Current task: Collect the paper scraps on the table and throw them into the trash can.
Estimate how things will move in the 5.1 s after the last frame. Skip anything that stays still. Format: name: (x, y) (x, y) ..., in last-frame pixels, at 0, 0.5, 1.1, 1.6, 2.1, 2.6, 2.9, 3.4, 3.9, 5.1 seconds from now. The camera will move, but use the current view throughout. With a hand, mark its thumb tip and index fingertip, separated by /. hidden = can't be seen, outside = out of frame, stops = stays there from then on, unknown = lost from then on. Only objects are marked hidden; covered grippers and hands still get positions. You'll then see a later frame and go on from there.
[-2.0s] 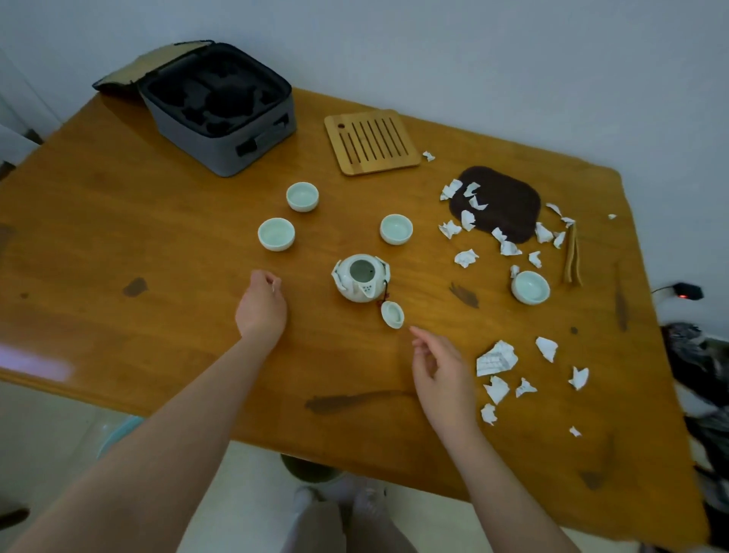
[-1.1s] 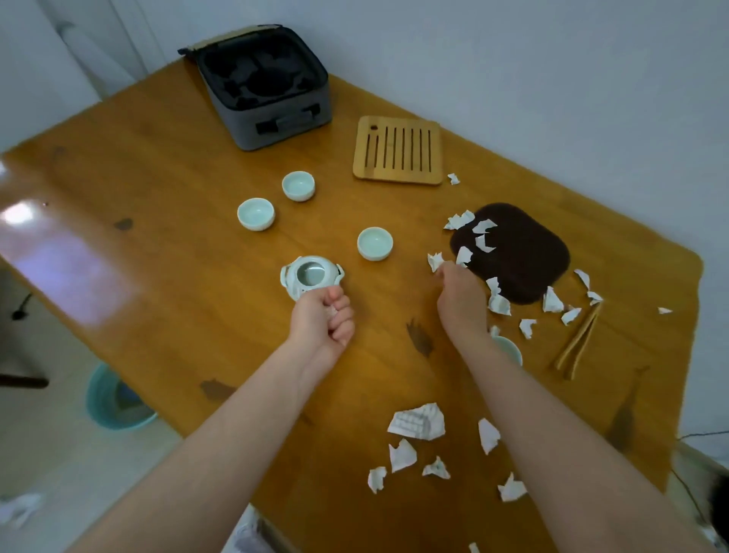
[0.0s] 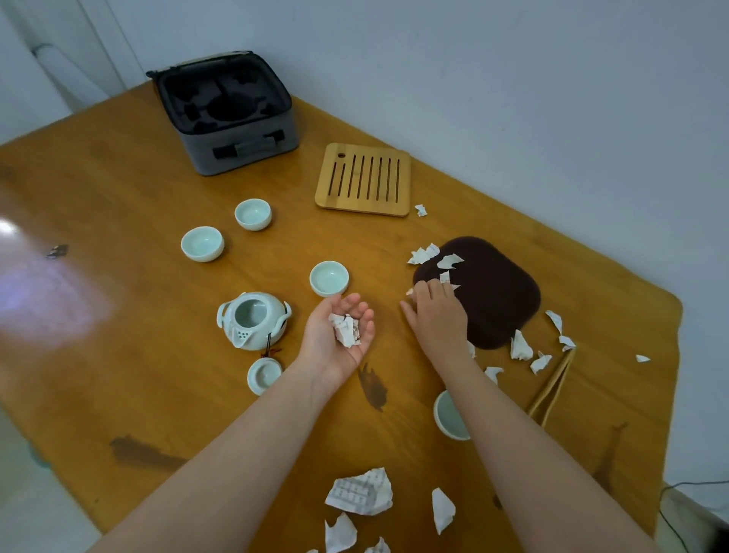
crumpled white paper scraps: (345, 330) (342, 319) (336, 317) (352, 320) (335, 330) (294, 354) (203, 393) outside outside hidden
bunch of torn white paper scraps: (442, 265) (431, 263) (412, 268) (445, 282) (427, 277) (435, 290) (349, 340) (59, 508) (134, 537) hidden
left hand: (347, 294)/(366, 296) (324, 278)/(362, 284) (320, 278)/(358, 285) (339, 279)/(375, 289) (323, 288)/(359, 296) (289, 307)/(325, 314) (215, 334)/(248, 345) outside (54, 486)/(51, 495) (150, 478)/(166, 474)
right hand: (405, 304)/(422, 300) (445, 252)/(447, 271) (408, 246)/(420, 254) (443, 267)/(454, 278) (428, 280)/(433, 270) (444, 248)/(436, 278) (347, 293)/(342, 321) (21, 460)/outside (121, 496)/(111, 506) (227, 456)/(227, 464)

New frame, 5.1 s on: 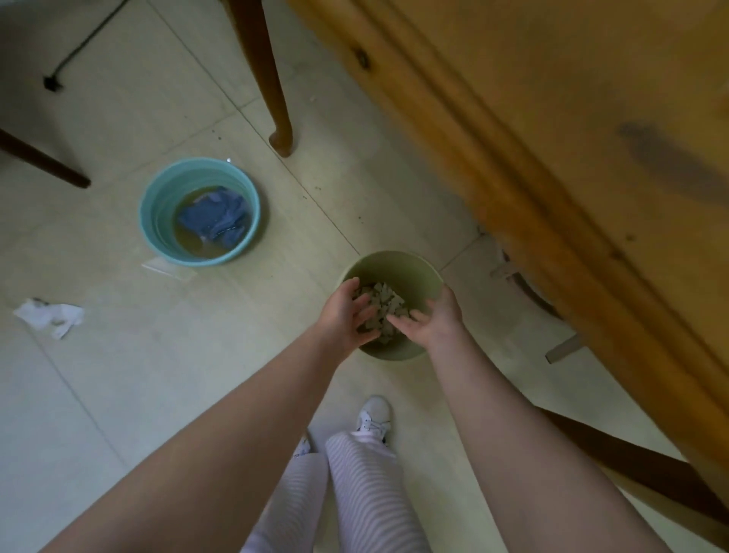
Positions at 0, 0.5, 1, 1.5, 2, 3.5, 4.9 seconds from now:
left hand: (358, 282)/(360, 286) (295, 272)/(314, 261) unknown
right hand: (440, 285)/(420, 297) (412, 259)/(343, 266) unknown

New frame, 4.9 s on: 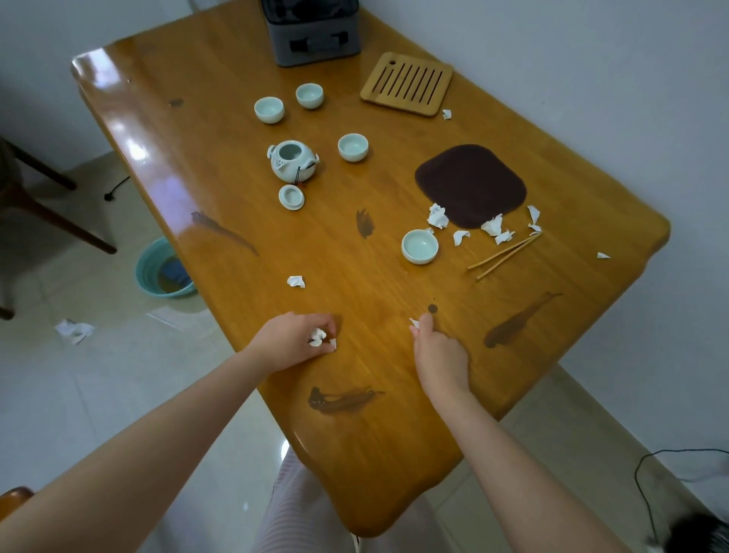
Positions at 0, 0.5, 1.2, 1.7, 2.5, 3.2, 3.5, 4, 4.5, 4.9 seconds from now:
large printed white paper scraps: (318, 337) (354, 336) (343, 335) (362, 324) (299, 283) (303, 287) (290, 281) (320, 281) (363, 271) (397, 264)
white paper scrap: (415, 324) (414, 324) (414, 324) (414, 325) (413, 325) (412, 325) (413, 327) (400, 317) (373, 288) hidden
left hand: (336, 343)/(330, 335) (371, 339)/(364, 318) (362, 335)/(355, 313) (355, 318)/(361, 312) (289, 287)/(288, 272) (305, 282)/(290, 283) (290, 279)/(282, 290) (320, 272)/(338, 282) (360, 258)/(370, 299) (361, 239)/(399, 258)
right hand: (415, 325)/(423, 323) (414, 326)/(423, 324) (414, 326)/(422, 324) (413, 327)/(420, 324) (413, 328)/(421, 324) (412, 328)/(420, 327) (413, 326)/(422, 331) (400, 302)/(407, 337) (382, 253)/(372, 285) (377, 240)/(370, 260)

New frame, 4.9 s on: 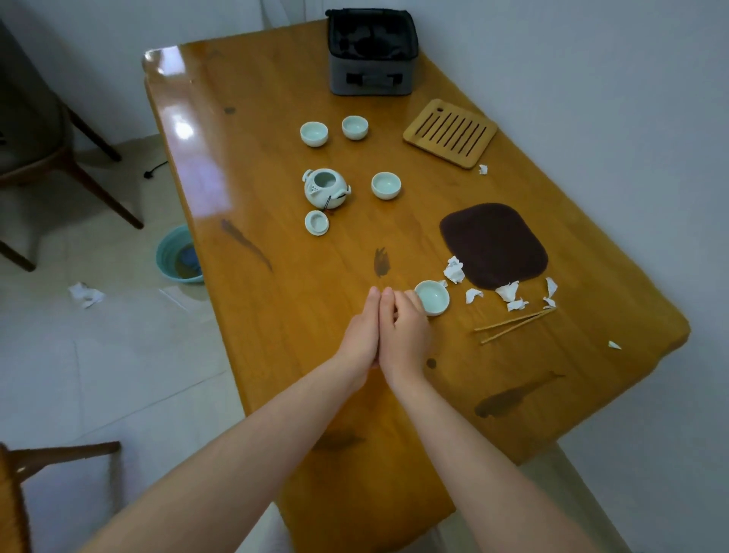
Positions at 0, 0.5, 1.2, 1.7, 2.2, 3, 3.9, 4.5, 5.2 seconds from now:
large printed white paper scraps: (406, 313) (449, 311) (441, 311) (473, 285) (455, 282) (424, 277) (452, 290) (509, 279) (500, 261)
folded white paper scraps: (509, 294) (509, 294) (500, 286) (523, 267) hidden hidden hidden hidden hidden
crumpled white paper wad: (453, 270) (453, 270) (453, 270) (453, 270) (453, 270) hidden (479, 278) (498, 280) hidden
left hand: (374, 286)/(407, 310) (441, 287)/(454, 296) (440, 284)/(436, 298) (480, 267)/(491, 274) (484, 262)/(499, 263) (407, 256)/(428, 268) (449, 280)/(460, 277) (504, 258)/(518, 257) (510, 247)/(527, 258)
right hand: (390, 289)/(379, 306) (469, 276)/(462, 264) (500, 292)/(499, 278) (525, 264)/(520, 261) (503, 283)/(489, 273) (436, 297)/(425, 275) (483, 237)/(482, 251) (511, 256)/(504, 259) (547, 242)/(534, 234)

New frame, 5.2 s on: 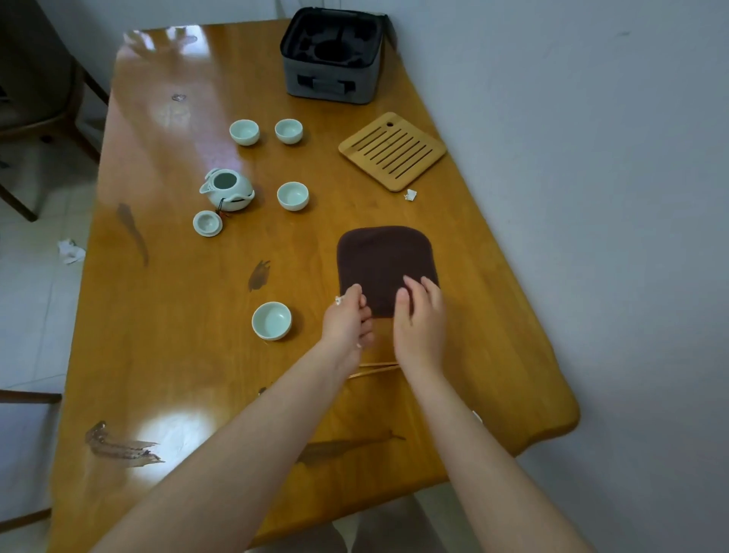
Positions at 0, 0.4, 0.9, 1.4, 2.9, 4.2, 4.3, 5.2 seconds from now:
large printed white paper scraps: (339, 301) (334, 309) (326, 322) (331, 324) (395, 333) (372, 234) (362, 219) (301, 239)
triangular white paper scrap: (425, 340) (423, 342) (403, 333) (384, 325) hidden hidden hidden hidden
tiny pointed paper scrap: (477, 417) (477, 417) (477, 417) (477, 417) (477, 417) (422, 241) (418, 223) (400, 207)
left hand: (359, 287)/(369, 304) (349, 295)/(357, 315) (341, 306)/(352, 323) (348, 311)/(358, 328) (405, 323)/(413, 338) (386, 225)/(394, 244) (376, 210)/(383, 227) (311, 227)/(321, 239)
right hand: (404, 290)/(405, 277) (400, 349)/(411, 324) (415, 335)/(409, 326) (399, 348)/(412, 319) (476, 385)/(476, 387) (430, 233)/(428, 229) (424, 214)/(424, 207) (406, 196)/(406, 198)

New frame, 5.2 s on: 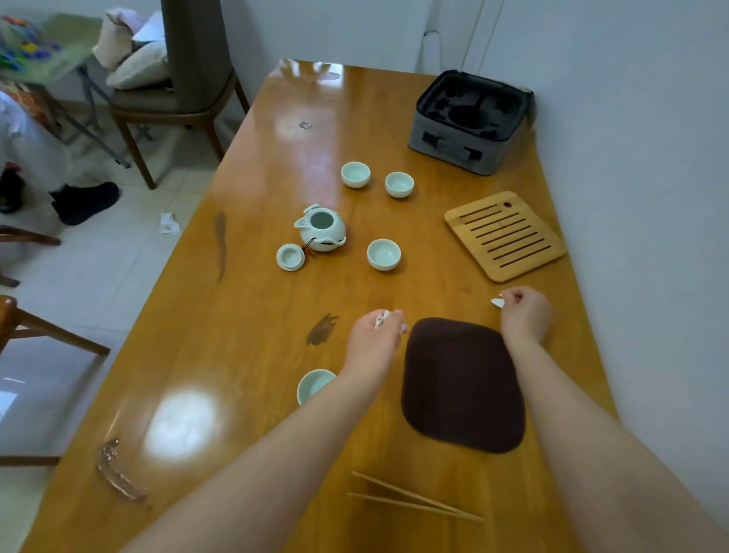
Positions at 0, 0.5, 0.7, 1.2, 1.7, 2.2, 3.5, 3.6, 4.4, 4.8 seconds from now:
large printed white paper scraps: (383, 319) (229, 321) (164, 317) (102, 278) (77, 243) (177, 261) hidden hidden hidden hidden
tiny pointed paper scrap: (498, 302) (320, 318) (226, 331) (103, 303) (43, 241) (182, 268) hidden hidden hidden hidden
tiny crumpled paper scrap: (502, 295) (322, 306) (228, 315) (109, 289) (53, 232) hidden hidden hidden hidden hidden
left hand: (398, 309)/(406, 327) (241, 312)/(242, 330) (179, 305)/(177, 324) (112, 265)/(93, 286) (88, 241)/(69, 241) (187, 251)/(181, 255) (244, 266)/(253, 287) (244, 268)/(253, 288) (234, 258)/(244, 275) (185, 208)/(199, 215)
right hand: (509, 293)/(507, 294) (336, 299)/(333, 296) (245, 310)/(241, 308) (126, 289)/(123, 288) (68, 236)/(64, 234) (195, 270)/(191, 265) (249, 305)/(252, 313) (249, 303)/(253, 310) (228, 272)/(239, 274) (180, 216)/(192, 216)

